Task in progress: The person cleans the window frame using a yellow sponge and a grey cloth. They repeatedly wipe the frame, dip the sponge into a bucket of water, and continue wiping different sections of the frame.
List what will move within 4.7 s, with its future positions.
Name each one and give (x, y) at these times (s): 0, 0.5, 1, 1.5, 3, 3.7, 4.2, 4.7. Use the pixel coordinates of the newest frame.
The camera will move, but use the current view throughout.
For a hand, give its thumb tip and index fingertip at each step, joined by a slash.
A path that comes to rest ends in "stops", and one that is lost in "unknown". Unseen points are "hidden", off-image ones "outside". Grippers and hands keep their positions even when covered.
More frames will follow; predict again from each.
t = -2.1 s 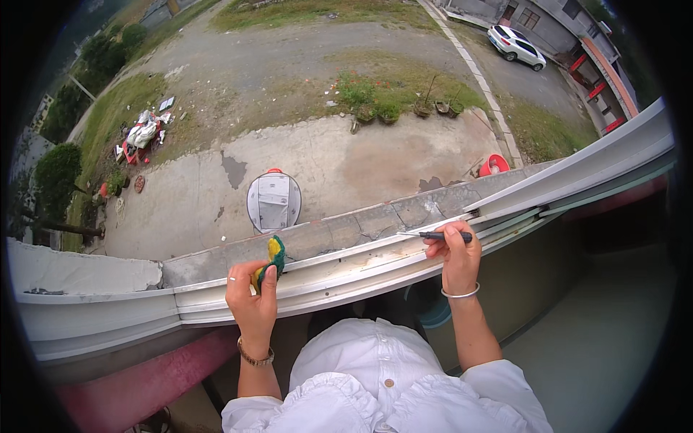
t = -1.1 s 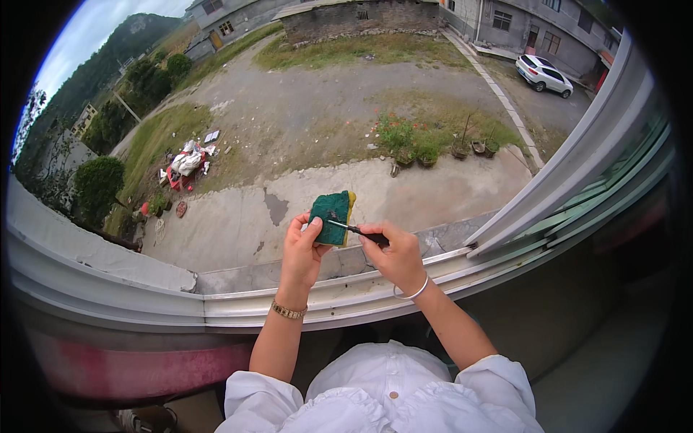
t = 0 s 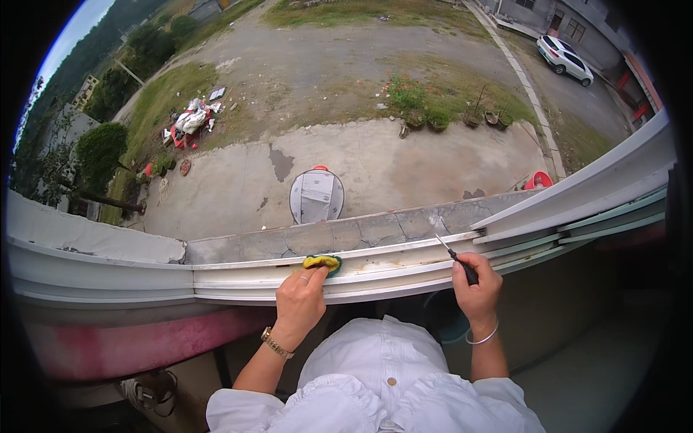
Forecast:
yellow and green sponge: (322, 264) (431, 239) (385, 176) (276, 288) (435, 241) (369, 242) (327, 255) (415, 288)
black-handled screwdriver: (458, 261) (484, 281) (433, 179) (483, 282) (481, 266) (496, 305) (462, 281) (448, 298)
left hand: (318, 284)/(327, 269) (427, 248)/(428, 241) (371, 174)/(375, 163) (264, 303)/(273, 292) (405, 252)/(429, 242) (358, 248)/(369, 236) (304, 256)/(310, 251) (349, 271)/(369, 262)
right hand: (455, 263)/(461, 258) (485, 285)/(490, 279) (435, 206)/(433, 182) (482, 289)/(484, 274) (479, 270)/(482, 254) (493, 311)/(501, 296) (468, 290)/(467, 280) (429, 307)/(435, 297)

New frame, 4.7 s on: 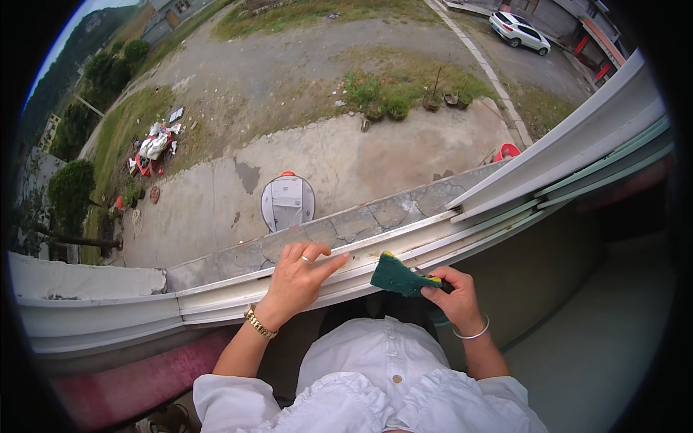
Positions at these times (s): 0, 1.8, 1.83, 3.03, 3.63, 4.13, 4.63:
yellow and green sponge: (401, 277) (477, 264) (479, 265) (496, 284) (495, 278) (484, 278) (467, 281)
black-handled screwdriver: (435, 281) hidden hidden hidden hidden (504, 300) (490, 281)
left hand: (331, 271)/(348, 258) (317, 268)/(349, 263) (318, 268)/(350, 263) (362, 247)/(369, 238) (372, 276)/(399, 268) (364, 245)/(370, 237) (445, 281)/(468, 257)
right hand: (418, 293)/(422, 283) (491, 282)/(491, 280) (492, 283)/(491, 281) (504, 308)/(504, 306) (505, 305)/(505, 302) (492, 301)/(493, 297) (479, 288)/(488, 275)

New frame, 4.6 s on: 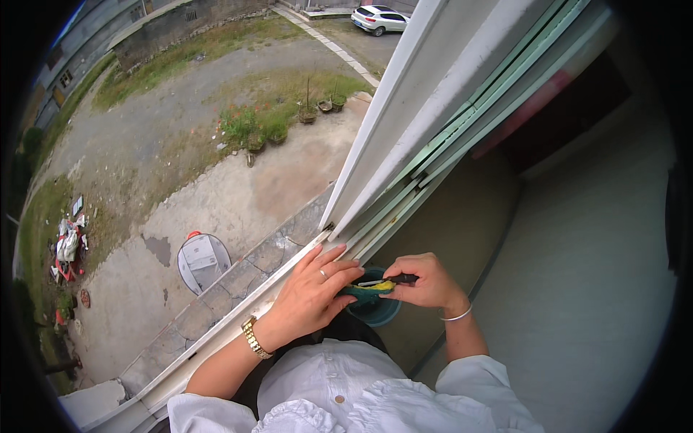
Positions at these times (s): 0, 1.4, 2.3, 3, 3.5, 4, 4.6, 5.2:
yellow and green sponge: (368, 290) (416, 203) hidden (435, 204) (373, 283) (372, 277) (371, 271) (409, 223)
black-handled screwdriver: (392, 280) hidden hidden hidden (375, 259) (377, 256) (380, 252) hidden
left hand: (346, 299)/(357, 270) (408, 222)/(411, 213) (400, 276)/(411, 258) (345, 304)/(348, 290) (342, 300)/(344, 287) (334, 302)/(337, 290) stops
right hand: (385, 291)/(388, 276) (423, 195)/(428, 196) (412, 190)/(412, 180) (413, 193)/(415, 179) (371, 262)/(377, 257) (420, 186)/(420, 170) (380, 251)/(384, 249) (421, 214)/(424, 209)

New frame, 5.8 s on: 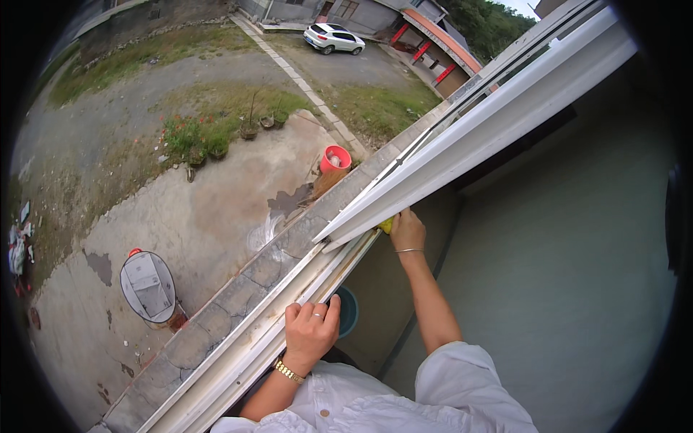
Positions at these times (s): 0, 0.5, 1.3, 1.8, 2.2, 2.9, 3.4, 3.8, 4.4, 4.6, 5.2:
yellow and green sponge: (387, 225) (382, 236) (371, 259) (384, 214) (388, 207) (385, 204) (385, 197) (387, 193) (380, 195) (390, 191) (389, 193)
black-handled screwdriver: hidden hidden hidden (438, 255) (398, 222) hidden hidden hidden hidden hidden hidden
left hand: (331, 310)/(336, 298) (333, 312)/(339, 302) (368, 284)/(365, 255) (381, 214)/(380, 204) (384, 207)/(380, 193) (379, 224)/(380, 208) (375, 228)/(382, 210) (362, 276)/(373, 260) (335, 294)/(344, 281) stops
right hand: (397, 212)/(400, 211) (391, 206)/(395, 203) (388, 261)/(388, 251) (436, 252)/(435, 243) (400, 222)/(400, 216) (392, 218)/(394, 213) (384, 211)/(387, 212) (380, 204)/(385, 202) (377, 207)/(381, 205) (382, 202)/(386, 200) (385, 205)/(388, 203)

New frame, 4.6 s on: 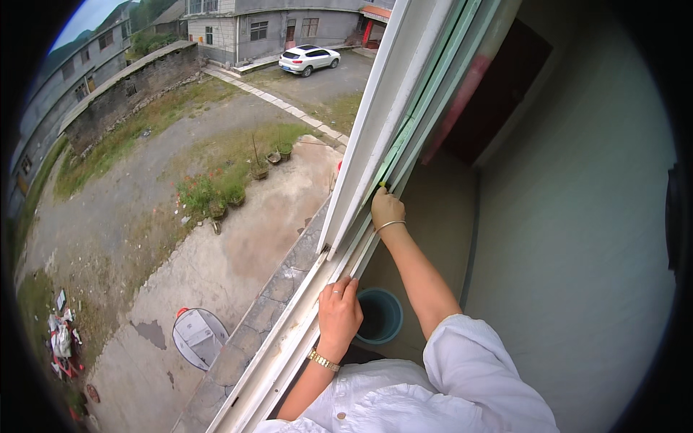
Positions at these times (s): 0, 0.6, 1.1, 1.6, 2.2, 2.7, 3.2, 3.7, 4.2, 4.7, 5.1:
yellow and green sponge: (382, 186) (381, 189) (361, 214) (370, 201) hidden hidden hidden (361, 211) (337, 272) (351, 265) hidden
black-handled screwdriver: hidden hidden hidden hidden hidden hidden hidden hidden (345, 275) (360, 254) hidden
left hand: (350, 294)/(354, 280) (352, 296)/(356, 282) (349, 297)/(354, 282) (353, 297)/(355, 281) (351, 299)/(354, 285) (351, 278)/(338, 258) (354, 205)/(324, 181) (336, 266)/(309, 241) (306, 338)/(305, 324) (308, 342)/(310, 330) (313, 343)/(315, 330)
right hand: (378, 199)/(381, 196) (381, 201)/(383, 199) (369, 207)/(372, 202) (373, 198)/(378, 191) (370, 205)/(373, 201) (373, 203)/(378, 199) (368, 203)/(373, 200) (370, 205)/(373, 202) (340, 273)/(347, 263) (365, 263)/(371, 260) (386, 210)/(393, 207)

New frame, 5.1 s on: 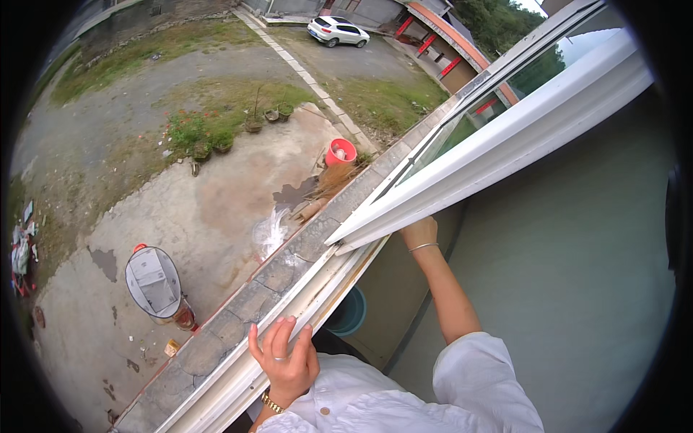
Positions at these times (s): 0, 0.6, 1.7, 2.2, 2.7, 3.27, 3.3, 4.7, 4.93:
yellow and green sponge: hidden hidden (350, 301) (328, 331) (309, 296) (337, 263) (338, 263) (334, 281) (334, 290)
black-handled screwdriver: hidden hidden (365, 300) (353, 304) (338, 309) (389, 263) (390, 262) (347, 285) hidden
left hand: (301, 342)/(309, 330) (305, 345)/(310, 332) (311, 340)/(311, 326) (346, 357)/(329, 330) (322, 319)/(293, 289) (345, 297)/(357, 278) (348, 295)/(361, 277) (334, 353)/(340, 350) (280, 383)/(283, 381)
right hand: (398, 215)/(405, 214) (395, 211)/(396, 201) (352, 302)/(355, 299) (354, 320)/(344, 321) (344, 316)/(327, 304) (391, 267)/(386, 256) (389, 265)/(384, 255) (340, 287)/(347, 282) (342, 274)/(340, 267)

